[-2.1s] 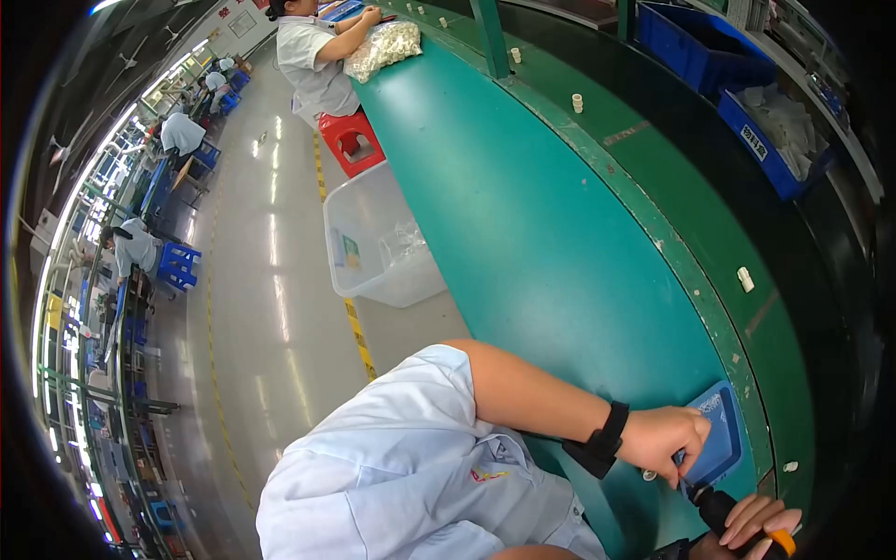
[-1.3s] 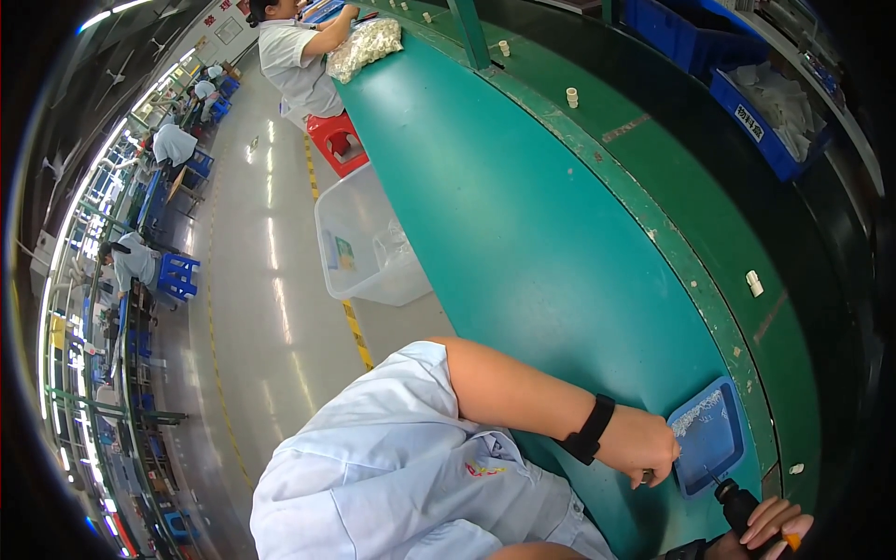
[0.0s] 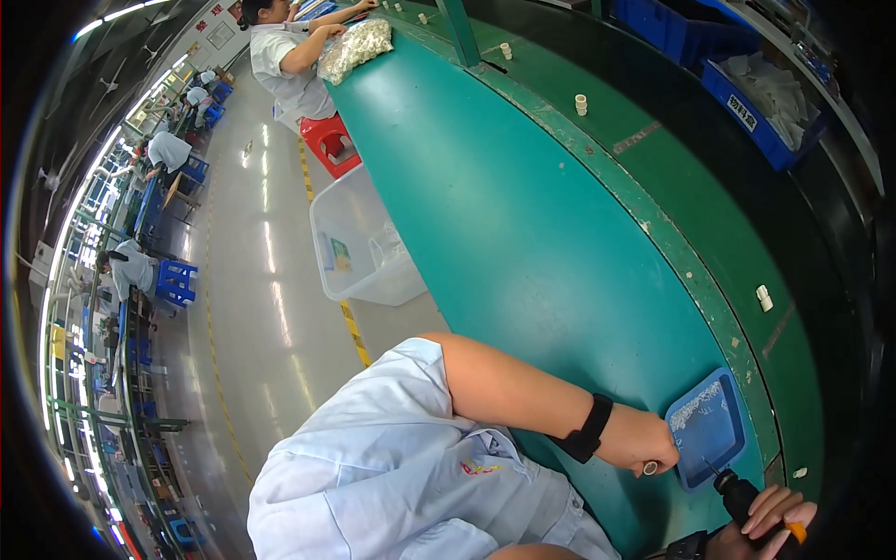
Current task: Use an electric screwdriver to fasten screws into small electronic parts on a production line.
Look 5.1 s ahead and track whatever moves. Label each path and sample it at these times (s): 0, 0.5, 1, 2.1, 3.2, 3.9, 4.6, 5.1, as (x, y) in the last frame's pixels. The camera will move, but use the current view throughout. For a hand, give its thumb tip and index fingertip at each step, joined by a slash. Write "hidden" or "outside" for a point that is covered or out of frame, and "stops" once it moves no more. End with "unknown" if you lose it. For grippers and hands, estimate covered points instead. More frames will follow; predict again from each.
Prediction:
black and orange electric screwdriver: (756, 514) (747, 543) (728, 531) (777, 501) (758, 527) (729, 533) (730, 519) (723, 516)
left hand: (639, 474)/(648, 470) (639, 465)/(654, 461) (637, 464)/(651, 455) (638, 470)/(658, 458) (693, 454)/(697, 444) (637, 459)/(658, 453) stops

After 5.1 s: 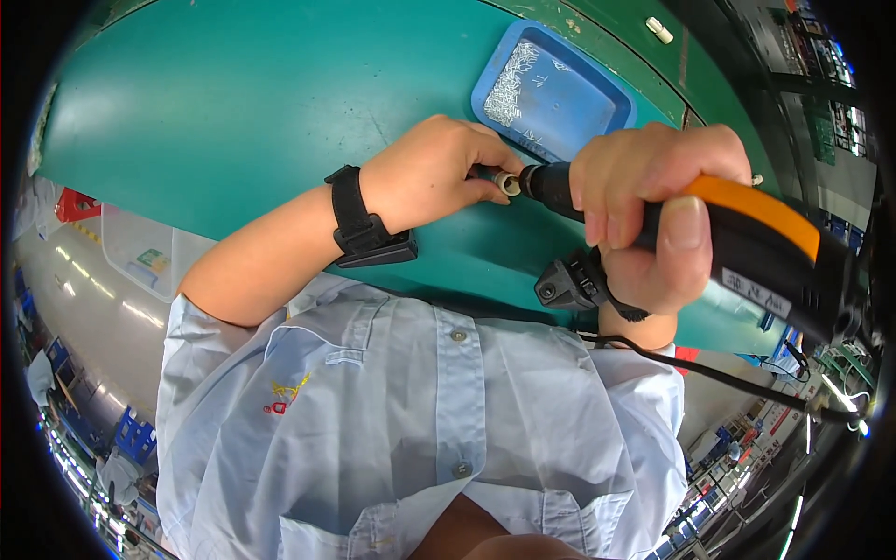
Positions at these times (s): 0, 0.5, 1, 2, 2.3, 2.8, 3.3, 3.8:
black and orange electric screwdriver: (693, 231) (781, 269) (825, 262) (720, 100) (729, 116) (733, 157) (725, 142) (727, 153)
small white cylindrical socket: (508, 183) (481, 67) outside stops
small white cylindrical socket: hidden outside outside (487, 194) (487, 197) (485, 209) stops
left hand: (498, 198)/(517, 171) (487, 93)/(499, 66) outside (485, 215)/(494, 191) (481, 225)/(496, 194) (558, 135)/(563, 116) (558, 121)/(554, 116) (563, 124)/(564, 116)
right hand: (690, 206)/(654, 171) (851, 343)/(855, 280) (866, 304)/(865, 245) (702, 40)/(674, 23) (721, 63)/(695, 44) (775, 132)/(759, 127) (766, 117)/(748, 103) (775, 134)/(753, 117)

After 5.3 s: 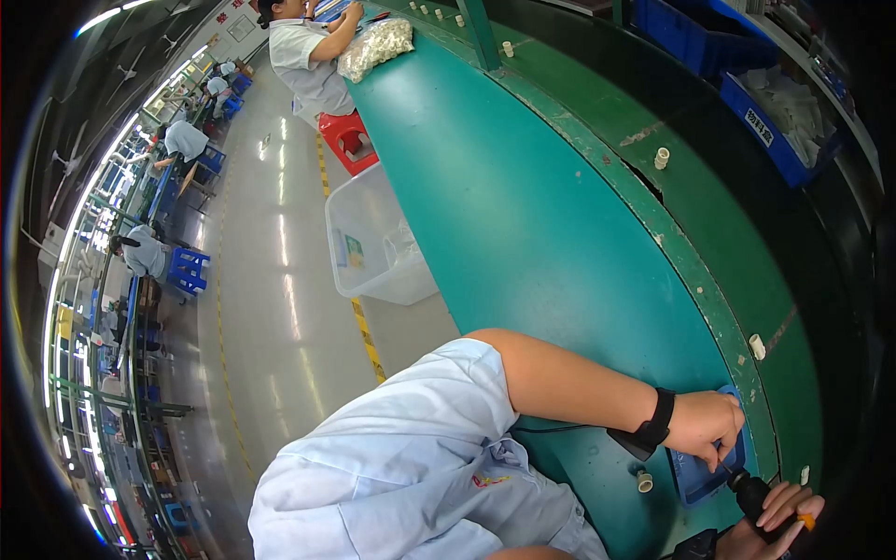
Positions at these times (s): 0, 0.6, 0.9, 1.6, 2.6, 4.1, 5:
black and orange electric screwdriver: (770, 515) (769, 515) (769, 517) (768, 536) (729, 540) (766, 526) (769, 531)
small white cylindrical socket: (644, 482) (644, 482) (644, 482) (644, 482) (661, 469) (652, 480) (652, 480)
left hand: (704, 470)/(712, 459) (705, 475)/(712, 464) (706, 477)/(712, 466) (722, 478)/(739, 466) (651, 483)/(665, 472) (704, 465)/(726, 455) (713, 457)/(717, 452)

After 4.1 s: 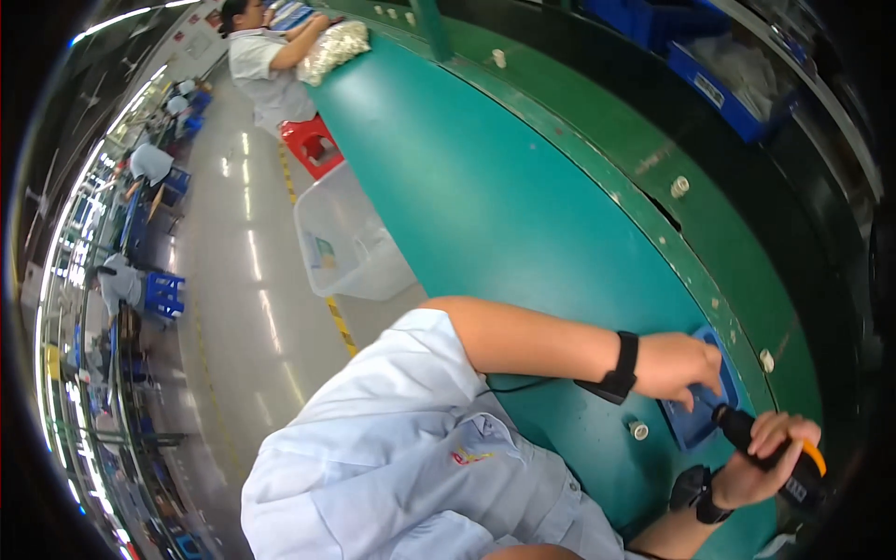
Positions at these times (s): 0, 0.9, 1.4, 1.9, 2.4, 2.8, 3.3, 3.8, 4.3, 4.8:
black and orange electric screwdriver: (770, 455) (776, 461) (770, 464) (769, 474) (738, 484) (724, 479) (712, 470) (726, 455) (798, 491) (814, 462)
small white cylindrical socket: (638, 430) (638, 430) (638, 430) (638, 430) (652, 421) (643, 420) (645, 423) (648, 419) (715, 223) (732, 244)
small white cylindrical socket: (679, 186) (679, 186) (679, 186) (679, 186) (679, 186) (679, 186) (679, 186) (679, 186) (679, 186) (781, 304)
left hand: (689, 406)/(710, 394) (699, 398)/(702, 393) (700, 409)/(704, 398) (685, 427)/(703, 411) (635, 434)/(663, 420) (630, 427)/(638, 416) (632, 431)/(641, 418) (634, 428)/(640, 417) (711, 214)/(722, 198) (739, 273)/(746, 263)
right hand: (798, 443)/(793, 431) (807, 460)/(801, 446) (808, 476)/(811, 451) (800, 480)/(799, 458) (764, 498)/(762, 469) (746, 491)/(741, 460) (713, 464)/(715, 445) (727, 452)/(724, 432) unknown

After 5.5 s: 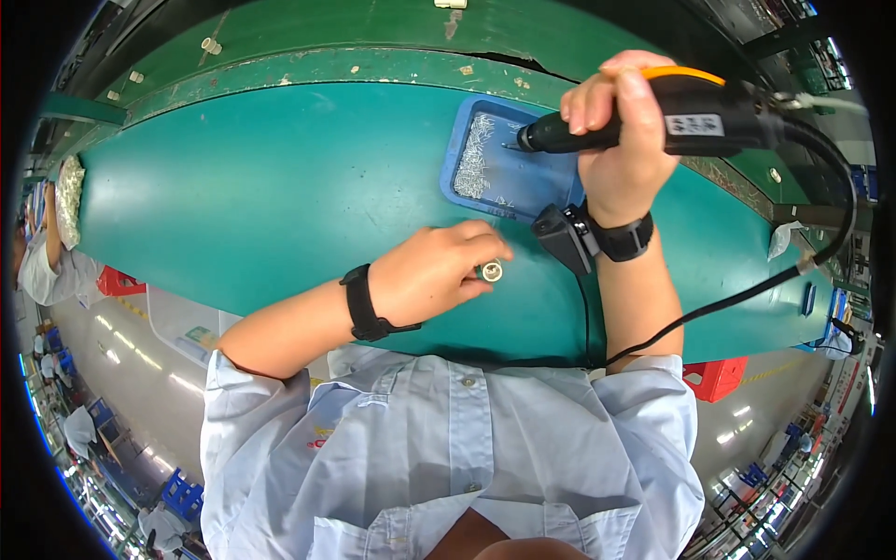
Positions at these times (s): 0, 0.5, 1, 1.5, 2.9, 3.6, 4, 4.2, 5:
black and orange electric screwdriver: (651, 123) (706, 163) (705, 183) (651, 270) (556, 266) (648, 151) (660, 187) (662, 258) (631, 272)
small white cylindrical socket: (490, 272) (480, 263) (480, 263) (480, 263) (482, 254) (485, 262) stops
left hand: (493, 283)/(507, 260) (519, 173)/(523, 158) (516, 183)/(520, 168) (490, 265)/(499, 232) (489, 267)/(499, 251) (497, 274)/(505, 255) (503, 266)/(502, 226) (500, 232)/(511, 208) (499, 255)/(501, 229)
right hand: (635, 73)/(608, 60) (753, 132)/(719, 98) (770, 162)/(730, 114) (765, 294)/(710, 231) (544, 264)/(541, 228) (662, 117)/(627, 100) (711, 160)/(669, 123) (783, 287)/(733, 227) (725, 288)/(663, 231)

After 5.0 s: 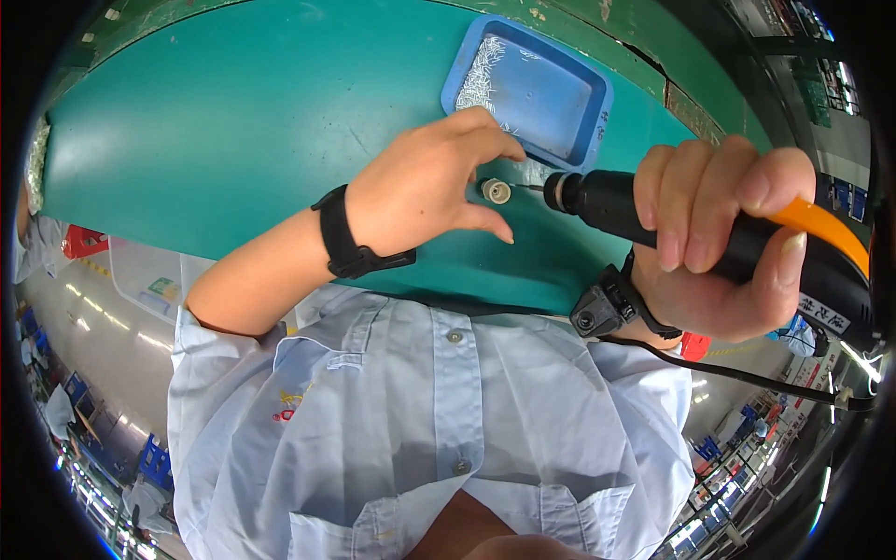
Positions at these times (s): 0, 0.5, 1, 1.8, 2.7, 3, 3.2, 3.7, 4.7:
black and orange electric screwdriver: (714, 235) (693, 234) (662, 214) (801, 209) (747, 114) (704, 67) (713, 78) (769, 215) (737, 242)
small white cylindrical socket: (496, 190) (496, 189) (494, 186) outside outside outside outside outside hidden
small white cylindrical socket: outside outside outside outside (481, 172) (488, 212) (489, 211) (494, 199) (494, 199)
left hand: (507, 195)/(514, 166) (492, 207)/(503, 185) (492, 201)/(501, 181) outside (475, 194)/(490, 172) (479, 227)/(499, 206) (483, 225)/(503, 201) (518, 158)/(539, 129) (508, 185)/(517, 154)
right hand: (799, 271)/(761, 199) (707, 214)/(660, 158) (633, 195)/(608, 154) (854, 242)/(838, 182) (740, 60)/(712, 31) (687, 13)/outside (709, 26)/(677, 6) (856, 260)/(846, 208) (810, 272)/(782, 194)

